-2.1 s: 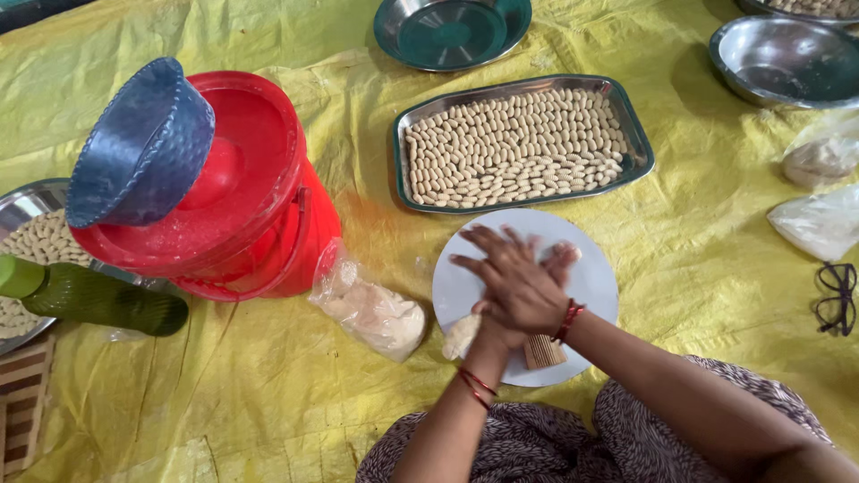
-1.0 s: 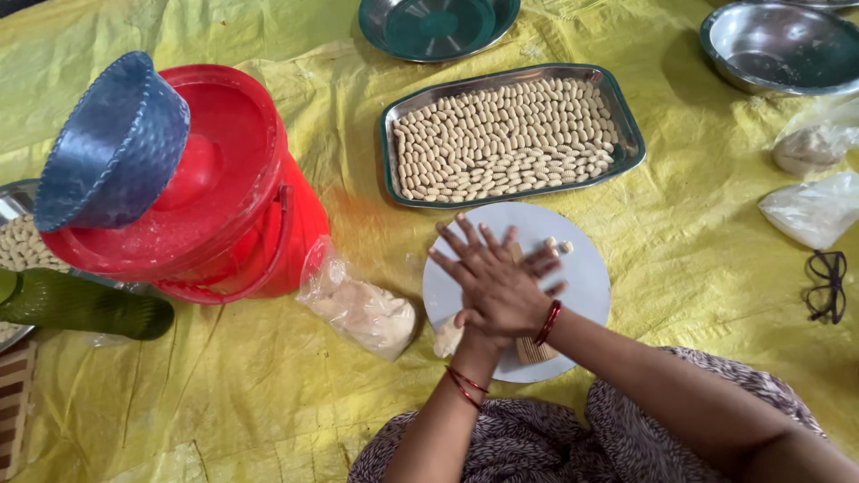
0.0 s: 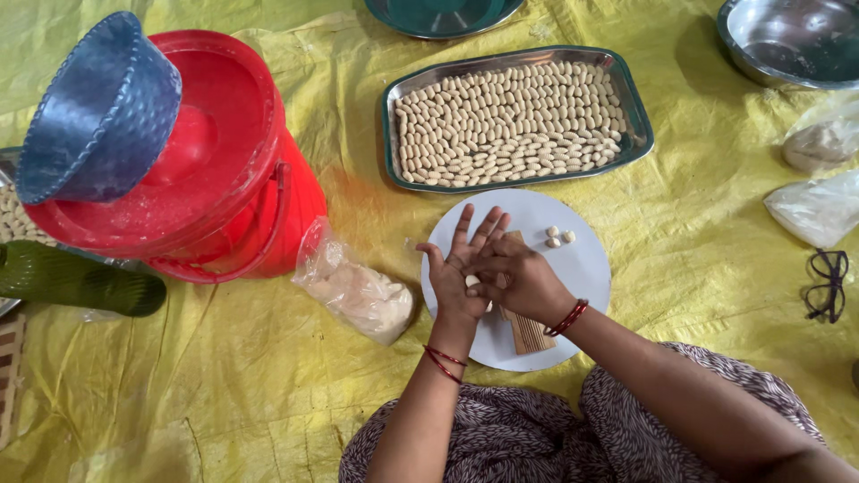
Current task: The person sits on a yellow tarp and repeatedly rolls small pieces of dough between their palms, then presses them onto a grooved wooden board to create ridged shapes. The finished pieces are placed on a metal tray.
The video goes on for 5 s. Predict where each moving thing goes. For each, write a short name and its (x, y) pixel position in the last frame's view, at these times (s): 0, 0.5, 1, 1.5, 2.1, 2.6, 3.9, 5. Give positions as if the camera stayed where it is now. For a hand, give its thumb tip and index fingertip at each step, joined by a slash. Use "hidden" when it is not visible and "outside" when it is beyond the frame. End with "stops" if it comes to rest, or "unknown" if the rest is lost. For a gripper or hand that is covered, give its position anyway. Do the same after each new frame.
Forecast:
small dough piece: (472, 280) (521, 245) (515, 261) (510, 254) (505, 245) hidden hidden hidden
left hand: (415, 242)/(474, 209) (510, 264)/(490, 231) (515, 302)/(491, 227) (514, 302)/(492, 223) (512, 303)/(486, 219) (509, 312)/(478, 225) (511, 309)/(482, 223) (445, 246)/(486, 205)
right hand: (478, 292)/(471, 270) (522, 250)/(527, 239) (517, 265)/(519, 257) (510, 265)/(511, 242) (504, 235)/(508, 221) (531, 214)/(531, 204) (569, 254)/(564, 234) (425, 339)/(400, 274)

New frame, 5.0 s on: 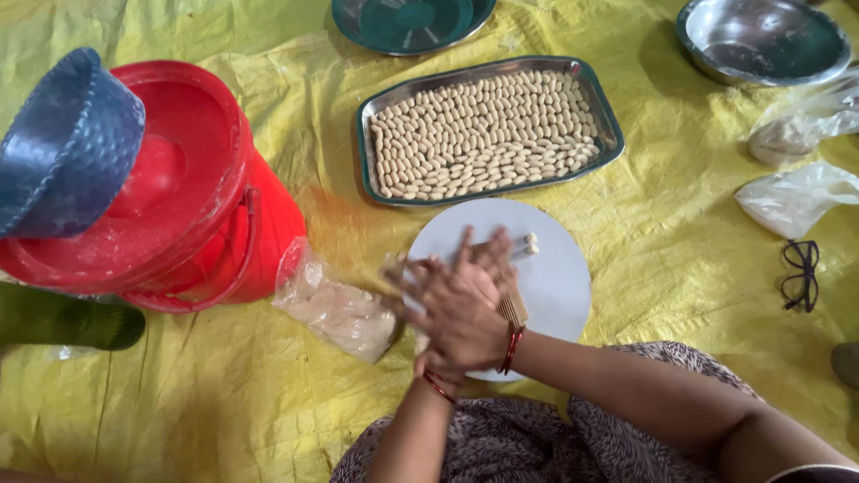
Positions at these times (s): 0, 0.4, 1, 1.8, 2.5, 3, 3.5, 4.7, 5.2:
small dough piece: hidden hidden hidden hidden hidden hidden hidden (490, 253) (547, 196)
left hand: (427, 259)/(465, 216) (439, 241)/(490, 216) (408, 250)/(445, 213) (424, 265)/(460, 226) (425, 256)/(466, 266) (394, 249)/(440, 219) (507, 311)/(478, 240) (507, 317)/(461, 232) (507, 323)/(458, 236)
right hand: (412, 354)/(383, 290) (429, 316)/(406, 249) (423, 340)/(392, 276) (421, 363)/(386, 295) (425, 341)/(391, 283) (461, 292)/(454, 277) (496, 279)/(493, 271) (488, 258)/(486, 251) (589, 133)/(592, 130)

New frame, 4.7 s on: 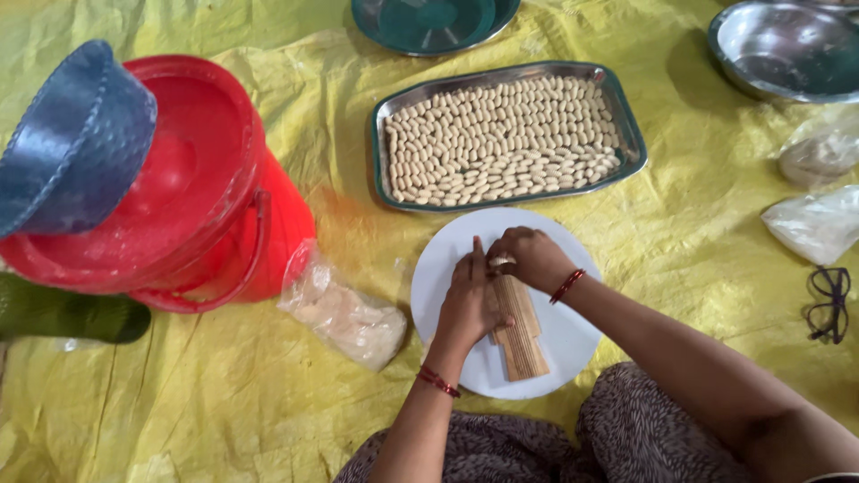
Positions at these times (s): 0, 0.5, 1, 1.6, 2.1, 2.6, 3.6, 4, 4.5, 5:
small dough piece: (501, 262) (562, 206) (622, 152) hidden hidden hidden hidden hidden hidden hidden
small dough piece: (545, 251) (545, 251) (545, 251) (553, 253) hidden hidden (472, 306) (458, 303) hidden hidden
left hand: (515, 327)/(472, 238) (515, 334)/(469, 242) (515, 335)/(471, 245) (514, 273)/(477, 229) (448, 259)/(486, 227) (432, 261)/(479, 223) (416, 249)/(483, 227) (404, 251)/(447, 222) (512, 311)/(489, 249) (509, 317)/(487, 244)
right hand: (498, 266)/(497, 258) (609, 142)/(612, 139) (614, 133)/(611, 133) (550, 256)/(550, 247) (432, 351)/(403, 292) (441, 320)/(413, 256) (473, 259)/(452, 223) (471, 303)/(465, 289) (503, 281)/(505, 273) (502, 288)/(503, 280)

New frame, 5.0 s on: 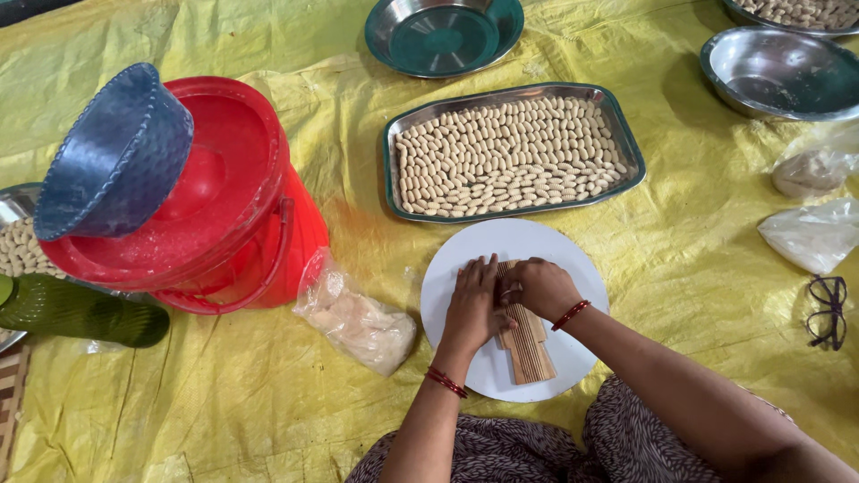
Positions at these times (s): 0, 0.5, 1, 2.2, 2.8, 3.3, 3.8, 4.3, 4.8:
small dough piece: (551, 271) (551, 271) (551, 271) (551, 271) (551, 271) hidden hidden hidden (478, 316)
left hand: (514, 328)/(493, 256) (516, 330)/(484, 245) (517, 332)/(480, 244) (517, 334)/(468, 247) (522, 334)/(474, 248) (472, 258)/(478, 234) (466, 278)/(512, 250) (460, 275)/(517, 249) (427, 267)/(488, 253)
right hand: (508, 299)/(508, 292) (505, 290)/(503, 266) (498, 272)/(500, 257) (618, 169)/(612, 174) (609, 181)/(608, 185) (507, 296)/(507, 277) (443, 317)/(428, 248) (433, 362)/(408, 285) (470, 300)/(435, 282)

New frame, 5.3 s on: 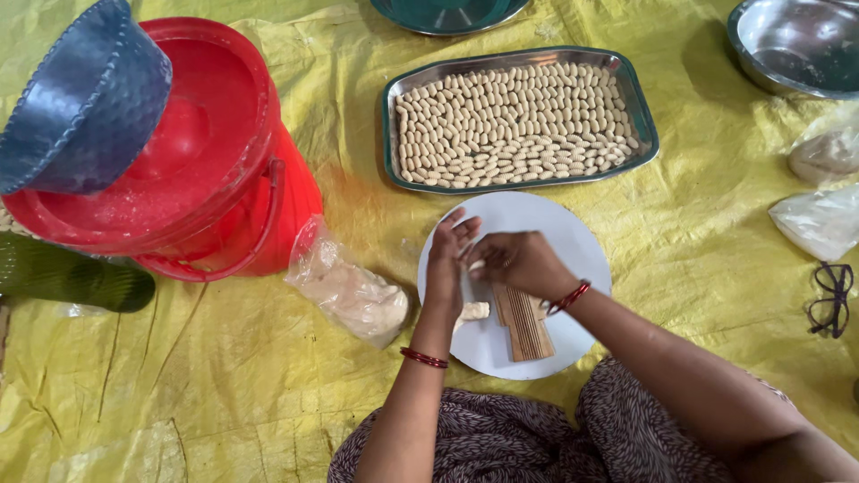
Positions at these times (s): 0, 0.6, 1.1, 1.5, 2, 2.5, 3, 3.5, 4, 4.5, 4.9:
dough log: (471, 313) hidden hidden hidden hidden hidden hidden (493, 323) (478, 324) (498, 360) (493, 358)
small dough piece: (476, 264) (490, 259) (501, 255) (508, 252) (506, 243) (632, 156) hidden hidden hidden hidden hidden
left hand: (442, 225)/(463, 210) (513, 306)/(493, 227) (513, 307)/(492, 219) (513, 312)/(492, 219) (513, 312)/(479, 223) (511, 317)/(476, 224) (509, 313)/(477, 227) (474, 292)/(467, 270) (438, 261)/(444, 253) (438, 245)/(465, 269) (451, 248)/(459, 262)
right hand: (478, 275)/(475, 260) (509, 270)/(508, 257) (503, 260)/(508, 235) (503, 245)/(508, 218) (505, 252)/(505, 239) (622, 154)/(628, 145) (620, 157)/(631, 156) (562, 232)/(563, 226) (470, 293)/(462, 260) (497, 232)/(470, 185) (462, 305)/(455, 246)

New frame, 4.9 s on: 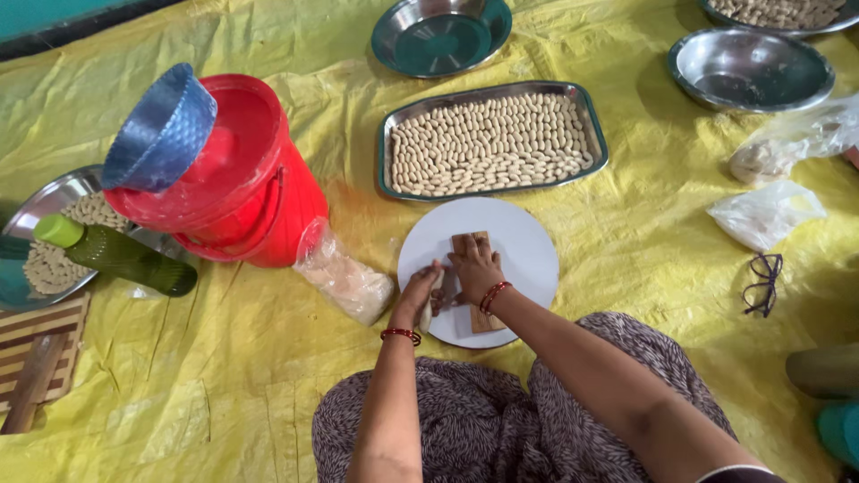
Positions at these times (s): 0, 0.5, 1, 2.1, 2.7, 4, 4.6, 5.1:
left hand: (441, 252)/(451, 267) (452, 257)/(449, 284) (450, 256)/(449, 283) (456, 262)/(453, 284) (458, 267)/(455, 280) (429, 246)/(455, 265) (452, 256)/(451, 279) (456, 270)/(455, 281)
right hand: (455, 307)/(449, 255) (445, 275)/(436, 260) (453, 265)/(442, 263) (456, 272)/(451, 268) (456, 280)/(453, 275) (449, 277)/(433, 269) (449, 265)/(442, 261) (457, 278)/(454, 276)

